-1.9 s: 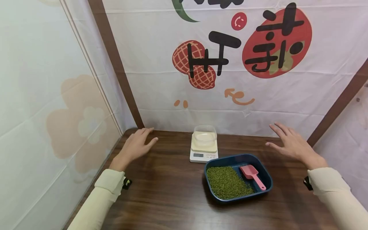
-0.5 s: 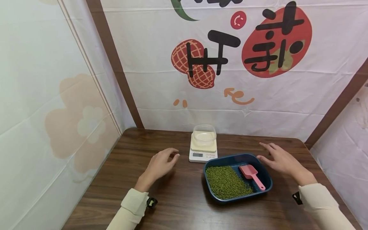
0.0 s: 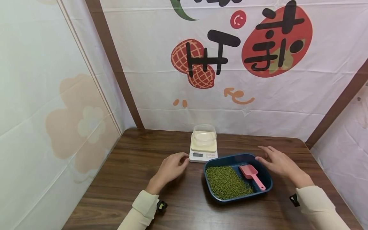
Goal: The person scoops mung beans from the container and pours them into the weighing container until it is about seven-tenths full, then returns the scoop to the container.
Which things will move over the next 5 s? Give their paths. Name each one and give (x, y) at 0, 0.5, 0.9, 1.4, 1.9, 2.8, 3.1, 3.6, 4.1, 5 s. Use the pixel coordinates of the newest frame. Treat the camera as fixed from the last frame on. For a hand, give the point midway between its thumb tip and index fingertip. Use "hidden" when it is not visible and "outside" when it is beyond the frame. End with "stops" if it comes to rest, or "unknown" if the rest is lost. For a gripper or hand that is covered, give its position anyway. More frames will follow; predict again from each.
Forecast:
dark blue tray of mung beans: (238, 177) (238, 177) (238, 177) (238, 177) (238, 178) (232, 178) (227, 179) (221, 179) (218, 178) (216, 179)
left hand: (182, 158) (192, 164) (197, 168) (196, 172) (196, 172) (190, 170) (188, 168) (183, 166) (180, 165) (179, 166)
right hand: (249, 152) (247, 156) (247, 159) (247, 160) (248, 161) (244, 165) (242, 166) (239, 170) (236, 170) (231, 171)

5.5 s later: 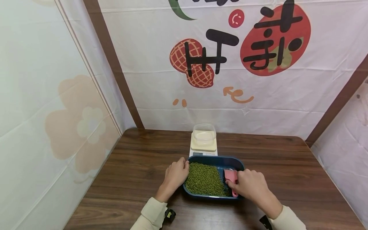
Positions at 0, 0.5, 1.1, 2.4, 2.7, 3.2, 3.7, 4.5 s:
pink plastic scoop: (231, 177) (231, 176) (230, 175) (233, 172) (233, 171) (230, 171) (225, 169) (217, 168)
right hand: (226, 184) (227, 185) (230, 178) (233, 172) (232, 171) (228, 172) (225, 172) (218, 170)

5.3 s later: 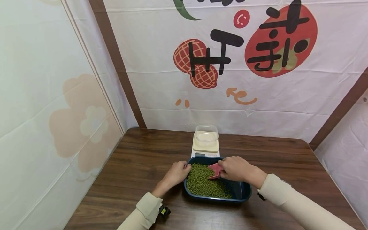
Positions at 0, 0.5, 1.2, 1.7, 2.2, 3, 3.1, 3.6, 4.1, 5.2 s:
pink plastic scoop: (216, 171) (213, 171) (209, 170) (206, 170) (204, 170) (204, 171) (204, 170) (204, 171) (202, 171) (206, 167)
right hand: (215, 171) (212, 171) (207, 171) (202, 172) (201, 173) (201, 173) (201, 173) (201, 173) (204, 172) (211, 170)

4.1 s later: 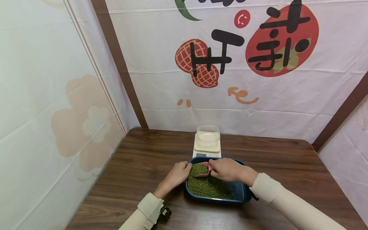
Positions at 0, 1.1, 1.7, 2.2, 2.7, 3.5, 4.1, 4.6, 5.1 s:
pink plastic scoop: (202, 169) (207, 166) (209, 165) (210, 160) (210, 155) (210, 143) (211, 138) (215, 134) (216, 133)
right hand: (205, 170) (211, 168) (213, 168) (214, 163) (215, 158) (213, 147) (215, 142) (217, 138) (218, 137)

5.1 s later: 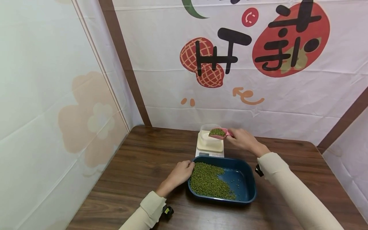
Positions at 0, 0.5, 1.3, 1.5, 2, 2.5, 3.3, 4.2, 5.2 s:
pink plastic scoop: (220, 134) (220, 133) (221, 132) (221, 131) (222, 132) (222, 132) (224, 132) (225, 133) (234, 153)
right hand: (222, 138) (221, 136) (222, 134) (222, 134) (222, 134) (222, 134) (223, 134) (226, 135) (239, 155)

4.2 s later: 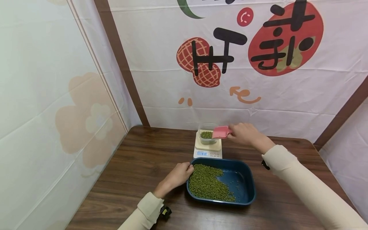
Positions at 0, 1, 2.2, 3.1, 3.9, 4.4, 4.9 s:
pink plastic scoop: (222, 132) (231, 152) (239, 180) (232, 183) (222, 183) (218, 182) (216, 182)
right hand: (223, 135) (236, 154) (242, 179) (233, 183) (223, 183) (217, 181) (214, 182)

